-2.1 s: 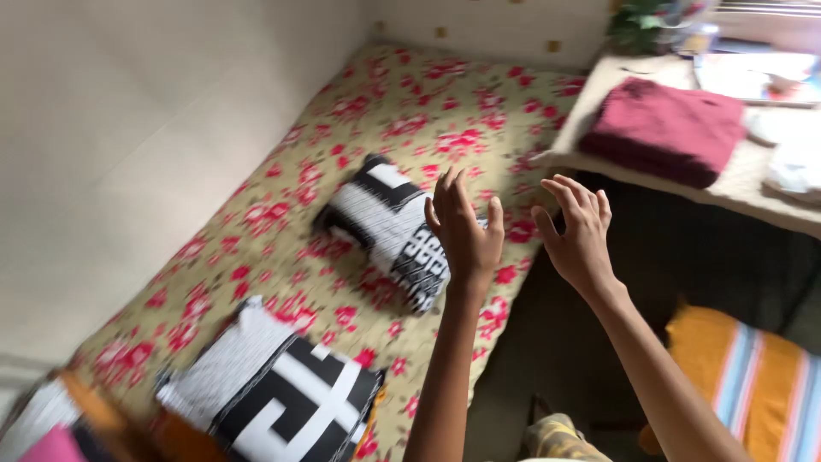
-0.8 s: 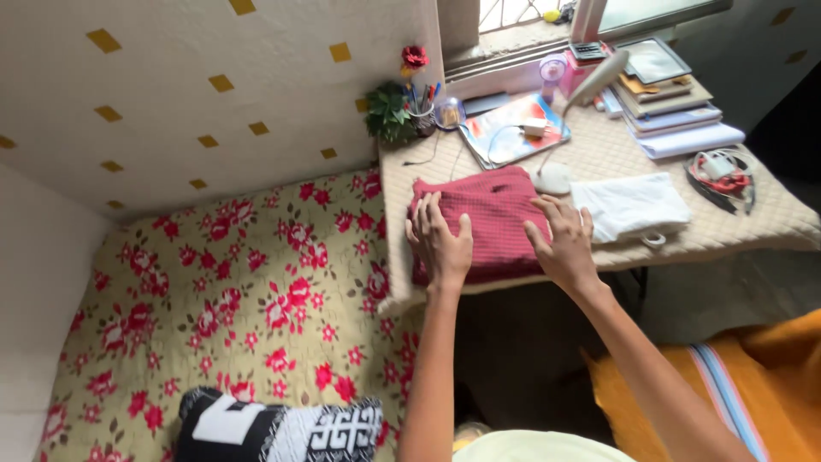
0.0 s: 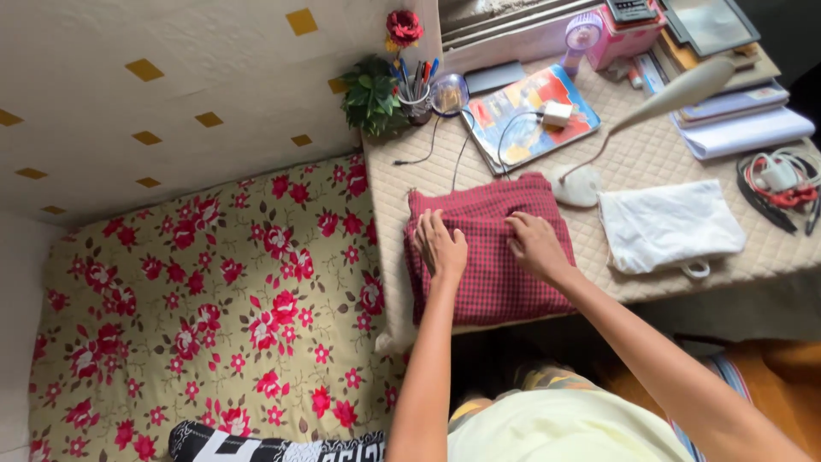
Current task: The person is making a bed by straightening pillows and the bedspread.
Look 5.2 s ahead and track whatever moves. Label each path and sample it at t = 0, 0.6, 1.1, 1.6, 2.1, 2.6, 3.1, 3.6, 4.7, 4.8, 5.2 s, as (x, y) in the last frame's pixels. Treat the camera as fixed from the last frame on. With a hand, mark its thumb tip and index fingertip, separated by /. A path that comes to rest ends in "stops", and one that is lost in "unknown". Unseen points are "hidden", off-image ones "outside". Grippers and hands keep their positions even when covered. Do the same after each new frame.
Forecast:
folded red checked cloth: (490, 252) (482, 258) (496, 258) (508, 255) (504, 250) (506, 253) (510, 264) (498, 284) (483, 361) (482, 378) (443, 454)
left hand: (457, 229)/(438, 210) (446, 246)/(435, 232) (443, 247)/(430, 235) (453, 238)/(443, 234) (453, 241)/(411, 261) (452, 245)/(436, 263) (451, 255)/(447, 265) (445, 289)/(437, 294) (400, 375)/(414, 377) (397, 390)/(413, 385) outside
right hand: (509, 240)/(506, 219) (506, 244)/(513, 231) (512, 231)/(518, 227) (460, 240)/(463, 233) (500, 232)/(514, 196) (542, 222)/(569, 210) (562, 236)/(558, 246) (553, 268)/(548, 272) (562, 360)/(544, 353) (563, 382)/(542, 370) (524, 458)/(510, 429)

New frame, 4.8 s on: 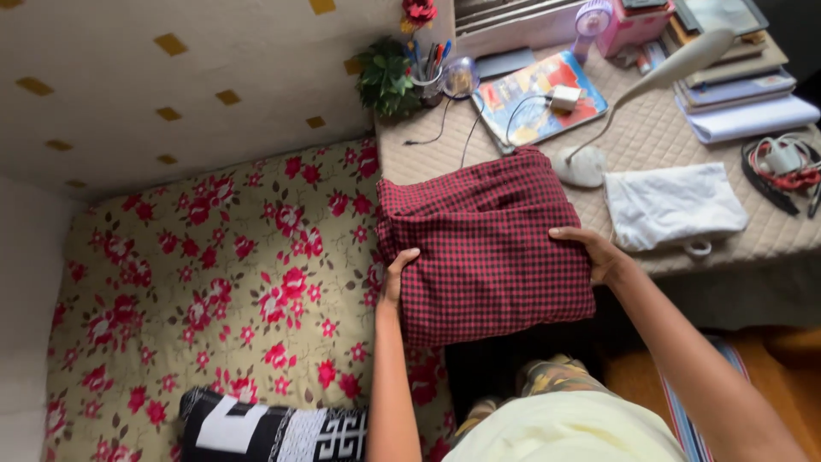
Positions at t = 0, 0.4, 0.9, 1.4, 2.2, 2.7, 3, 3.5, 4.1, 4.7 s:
folded red checked cloth: (486, 249) (445, 302) (402, 368) outside outside outside outside outside outside hidden
left hand: (412, 251)/(426, 252) (368, 308)/(380, 303) (322, 415)/(331, 406) outside outside outside outside unknown
right hand: (553, 235)/(538, 237) (513, 285)/(506, 281) (458, 315)/(452, 318) (433, 403)/(431, 406) outside outside outside outside outside outside

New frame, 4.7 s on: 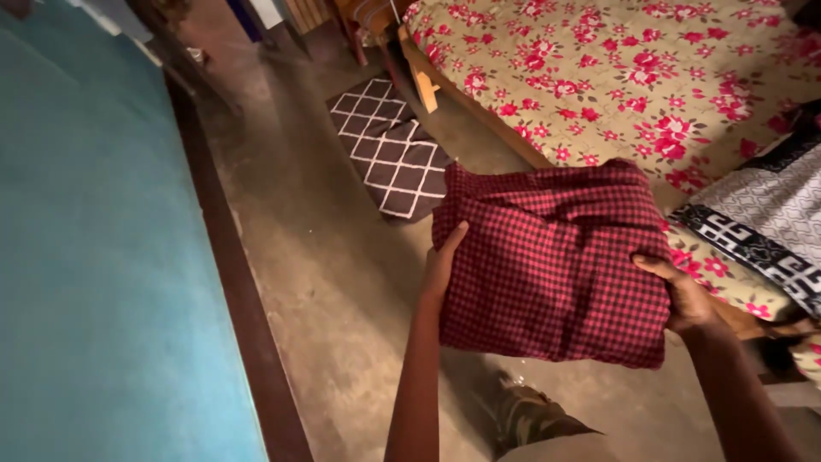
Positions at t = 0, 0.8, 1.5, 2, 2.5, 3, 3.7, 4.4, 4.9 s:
folded red checked cloth: (554, 264) (536, 186) (506, 119) (534, 86) (564, 65) (598, 50) (628, 2) outside (638, 1)
left hand: (464, 226)/(466, 235) (459, 163)/(467, 169) (458, 116)/(468, 118) (494, 79)/(501, 86) (522, 65)/(527, 72) (572, 37)/(577, 52) outside outside (628, 28)/(605, 18)
right hand: (639, 260)/(625, 253) (606, 182)/(596, 186) (560, 114)/(562, 127) (588, 90)/(591, 103) (611, 67)/(611, 85) (638, 65)/(639, 79) (669, 18)/(674, 25) (685, 3)/(708, 7) (661, 28)/(676, 29)

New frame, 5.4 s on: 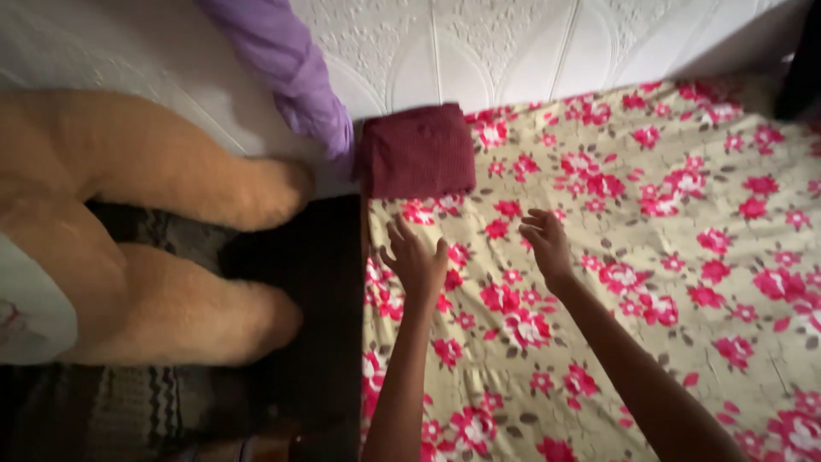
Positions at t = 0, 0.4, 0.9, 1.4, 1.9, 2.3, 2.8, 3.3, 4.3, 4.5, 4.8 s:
left hand: (443, 239)/(395, 214) (421, 269)/(385, 241) (380, 310)/(367, 284) (343, 323)/(324, 301) (350, 318)/(327, 299) (371, 350)/(354, 330) (345, 386)/(327, 361) (390, 417)/(366, 387) outside outside outside
right hand: (524, 227)/(530, 212) (471, 255)/(476, 234) (447, 242)/(458, 225) (371, 332)/(365, 301) (405, 329)/(400, 307) (474, 309)/(478, 285) (354, 448)/(350, 411) (445, 374)/(452, 343) outside outside outside

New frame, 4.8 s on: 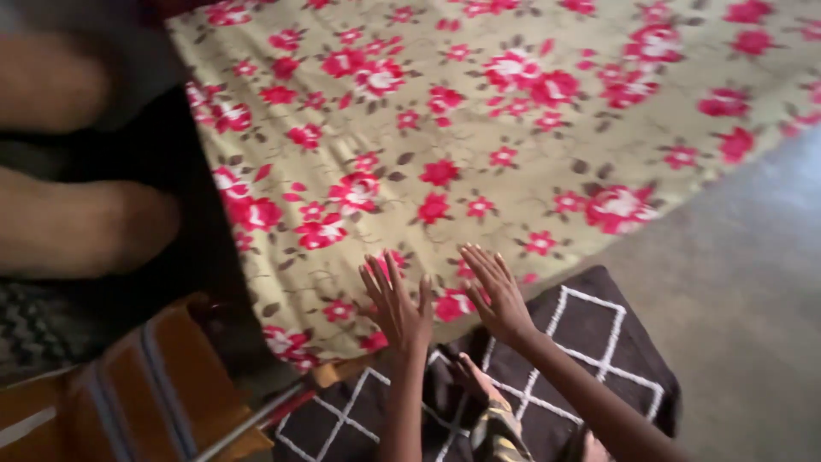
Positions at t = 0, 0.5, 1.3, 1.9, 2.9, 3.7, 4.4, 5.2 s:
left hand: (429, 275)/(387, 251) outside/(565, 406) unknown
right hand: (466, 286)/(467, 250) outside unknown

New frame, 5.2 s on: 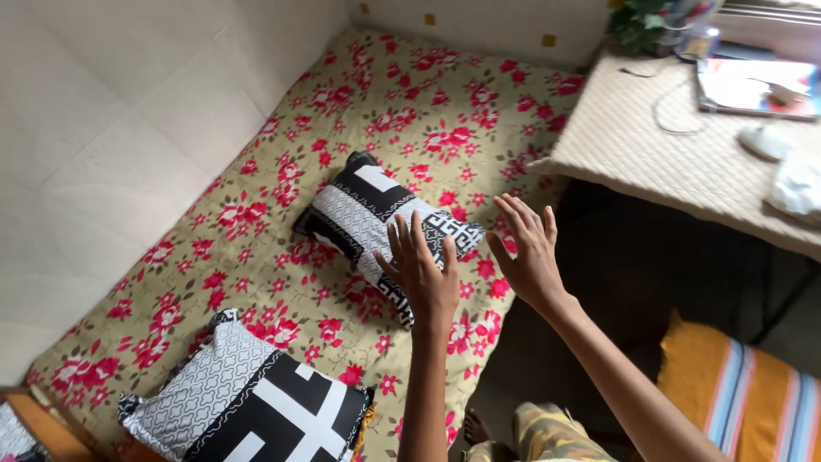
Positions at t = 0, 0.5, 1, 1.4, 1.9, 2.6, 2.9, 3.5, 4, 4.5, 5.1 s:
black and white patterned pillow: (382, 231) (382, 231) (382, 231) (397, 222) (402, 233) (418, 232) (413, 228) (418, 226) (418, 221) (411, 217) (410, 224)
left hand: (448, 236)/(410, 211) (402, 195)/(372, 184) (393, 240)/(374, 238) (384, 241)/(364, 249) (367, 268)/(371, 280) (392, 260)/(387, 271) (374, 258)/(372, 273) (357, 249)/(359, 249) (384, 260)/(377, 267) (403, 283)/(401, 285) (415, 313)/(417, 316)
right hand: (488, 238)/(498, 199) (439, 184)/(440, 156) (430, 205)/(430, 191) (417, 216)/(428, 200) (421, 214)/(438, 216) (448, 208)/(461, 211) (417, 205)/(417, 189) (397, 239)/(386, 215) (395, 234)/(387, 212) (408, 272)/(399, 244) (411, 272)/(401, 251)

